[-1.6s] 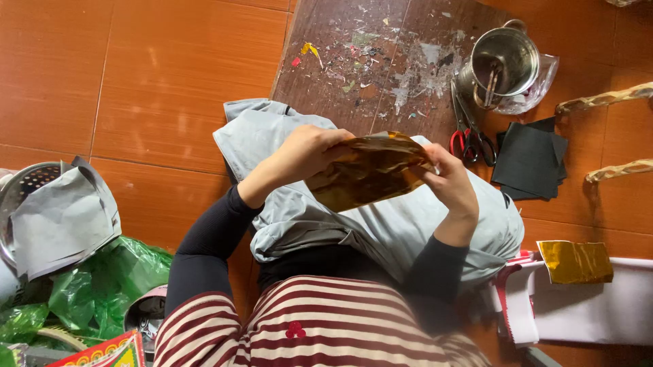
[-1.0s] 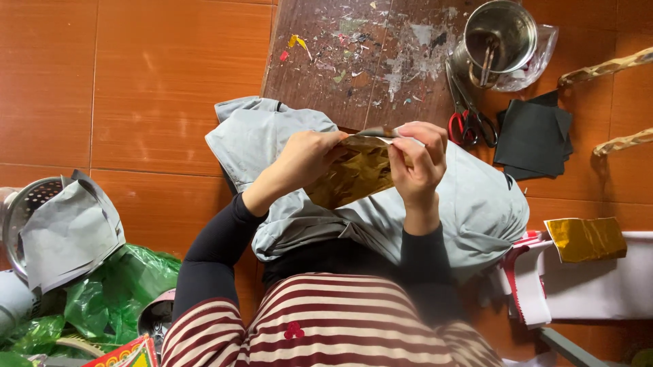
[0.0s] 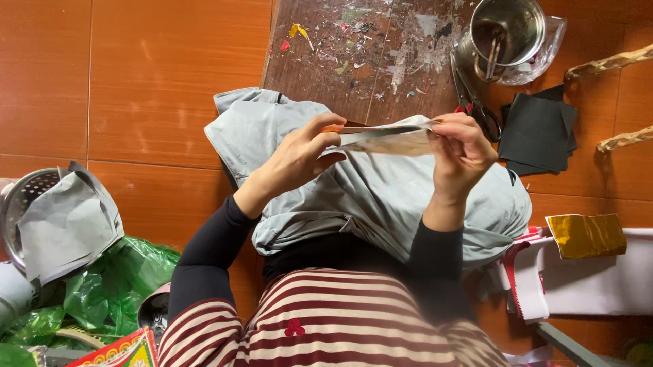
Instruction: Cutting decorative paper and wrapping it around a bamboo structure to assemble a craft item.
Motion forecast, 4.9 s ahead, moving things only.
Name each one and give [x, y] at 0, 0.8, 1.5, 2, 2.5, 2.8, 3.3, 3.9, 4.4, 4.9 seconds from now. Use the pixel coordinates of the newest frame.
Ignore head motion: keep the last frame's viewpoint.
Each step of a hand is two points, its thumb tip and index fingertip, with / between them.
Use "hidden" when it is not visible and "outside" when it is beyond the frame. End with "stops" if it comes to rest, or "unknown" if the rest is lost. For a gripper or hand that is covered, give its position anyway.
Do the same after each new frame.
gold foil paper sheets: [386, 139] [391, 144] [382, 137] [391, 109] [371, 25] [368, 23] [361, 24] [363, 18] [330, 22] [315, 7]
red-handled scissors: [462, 100] [462, 100] [462, 100] [462, 100] [462, 100] [462, 100] [462, 100] [462, 100] [462, 100] [474, 89]
black-handled scissors: [485, 116] [485, 116] [485, 116] [485, 116] [485, 116] [485, 116] [485, 116] [485, 116] [531, 102] [502, 137]
left hand: [344, 159]/[337, 142] [328, 145]/[318, 141] [342, 155]/[351, 120] [350, 132]/[360, 131] [347, 70]/[352, 70] [349, 76]/[353, 70] [342, 72]/[345, 75] [339, 61]/[343, 60] [314, 77]/[316, 73] [304, 74]/[308, 68]
right hand: [428, 128]/[437, 130] [456, 138]/[468, 139] [419, 116]/[422, 118] [406, 37]/[401, 34] [347, 68]/[348, 47] [352, 40]/[358, 14] [385, 50]/[402, 15] [495, 109]/[516, 91] [517, 128]/[528, 114] [473, 113]/[488, 85]

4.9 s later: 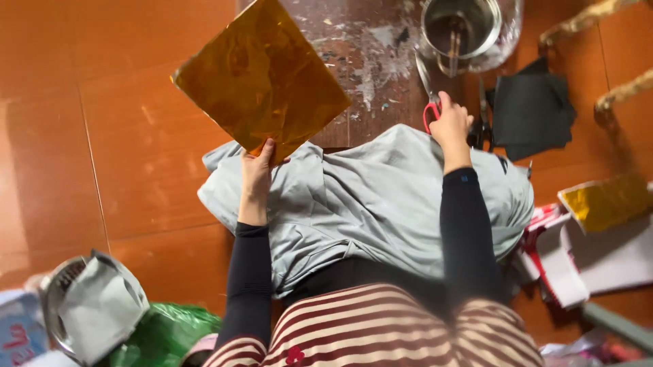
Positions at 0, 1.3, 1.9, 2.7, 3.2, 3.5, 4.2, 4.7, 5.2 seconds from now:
gold foil paper sheets: [261, 82] [222, 134] [224, 136] [255, 139] [265, 140] [276, 141] [287, 154] [301, 158] [302, 171]
red-handled scissors: [431, 98] [355, 240] [355, 240] [360, 220] [365, 216] [367, 211] [363, 203] [371, 190] [371, 190]
left hand: [269, 139]/[271, 132] [234, 189]/[237, 182] [236, 190]/[238, 184] [258, 195]/[259, 187] [262, 195]/[263, 185] [264, 196]/[268, 187] [266, 202]/[272, 196] [274, 204]/[281, 202] [272, 211]/[278, 209]
right hand: [438, 119]/[442, 91] [388, 255]/[348, 233] [386, 252]/[346, 233] [397, 217]/[346, 215] [400, 208]/[357, 219] [400, 203]/[355, 215] [393, 195]/[351, 188] [397, 179]/[362, 190] [395, 179]/[363, 190]

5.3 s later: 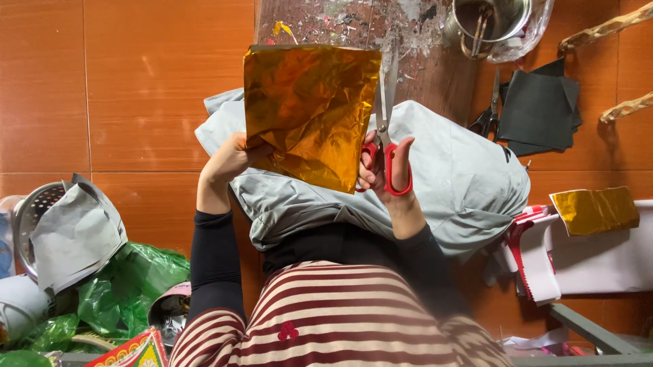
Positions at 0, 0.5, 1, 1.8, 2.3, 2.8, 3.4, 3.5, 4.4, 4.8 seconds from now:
gold foil paper sheets: [310, 112] [274, 72] [277, 51] [321, 54] [355, 56] [349, 65] [345, 58] [344, 55] stops
red-handled scissors: [385, 139] [406, 139] [335, 163] [346, 149] [361, 122] [357, 104] [357, 89] [361, 100] [357, 109] [352, 80]
left hand: [273, 147]/[278, 151] [258, 128]/[262, 122] [268, 103]/[271, 94] [296, 99]/[301, 96] [331, 96]/[333, 93] [325, 98]/[314, 64] [320, 93]/[301, 56] [320, 91]/[300, 57] [317, 89]/[298, 47] [320, 98]/[301, 57]
right hand: [412, 137]/[370, 141] [437, 144]/[395, 130] [327, 181]/[326, 165] [336, 154]/[336, 154] [352, 120]/[355, 136] [359, 97]/[347, 116] [358, 85]/[347, 102] [361, 98]/[348, 112] [367, 95]/[346, 130] [349, 73]/[332, 83]

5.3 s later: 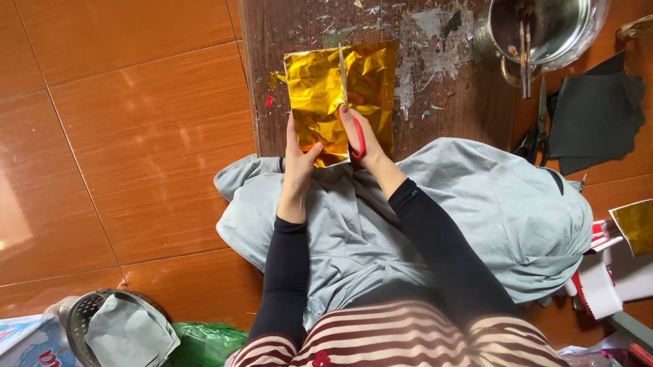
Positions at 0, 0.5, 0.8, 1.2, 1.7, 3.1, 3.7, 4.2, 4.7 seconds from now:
gold foil paper sheets: [332, 100] [310, 96] [328, 94] [344, 83] [361, 85] [359, 81] [641, 142] [644, 196] [643, 166]
red-handled scissors: [347, 110] [350, 94] [445, 94] [471, 95] stops
left hand: [321, 146]/[294, 111] [317, 139]/[287, 107] [329, 130]/[301, 100] [345, 124]/[321, 96] [361, 122]/[337, 92] [358, 110]/[352, 90] [399, 235]/[402, 238] [409, 184]/[415, 182] [403, 165]/[401, 162]
right hand: [347, 109]/[331, 116] [350, 90]/[349, 109] [453, 103]/[460, 91] [398, 112]/[405, 106] [383, 110]/[393, 105] [379, 103]/[387, 93] [615, 153]/[618, 154] [616, 203]/[645, 209] outside

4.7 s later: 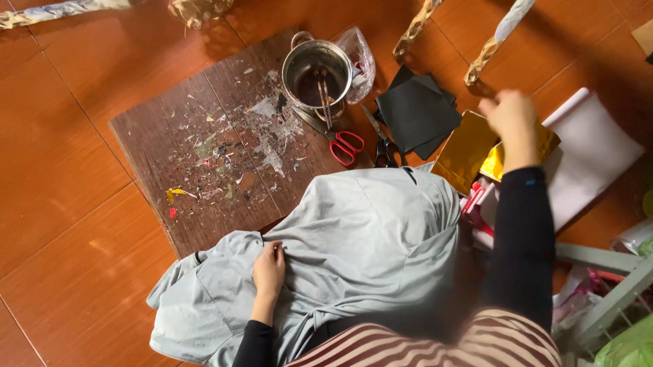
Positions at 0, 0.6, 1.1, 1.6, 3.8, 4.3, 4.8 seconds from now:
red-handled scissors: [334, 139] [334, 139] [334, 139] hidden [163, 256] [123, 295] [292, 235]
paper-wrapped bamboo horse frame: [490, 25] outside [355, 36] [162, 137] hidden hidden hidden
right hand: [483, 103]/[499, 102] outside unknown

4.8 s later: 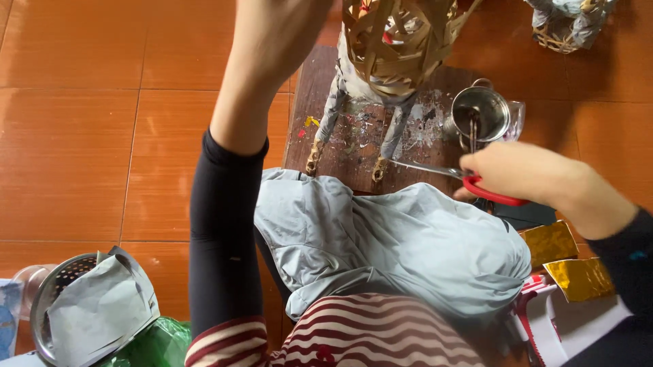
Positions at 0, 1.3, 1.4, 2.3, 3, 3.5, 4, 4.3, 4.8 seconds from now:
paper-wrapped bamboo horse frame: hidden [399, 40] [397, 39] [386, 43] [390, 57] [392, 50] [380, 49] [369, 63] [366, 77]
right hand: [455, 196]/[478, 181] outside outside outside unknown

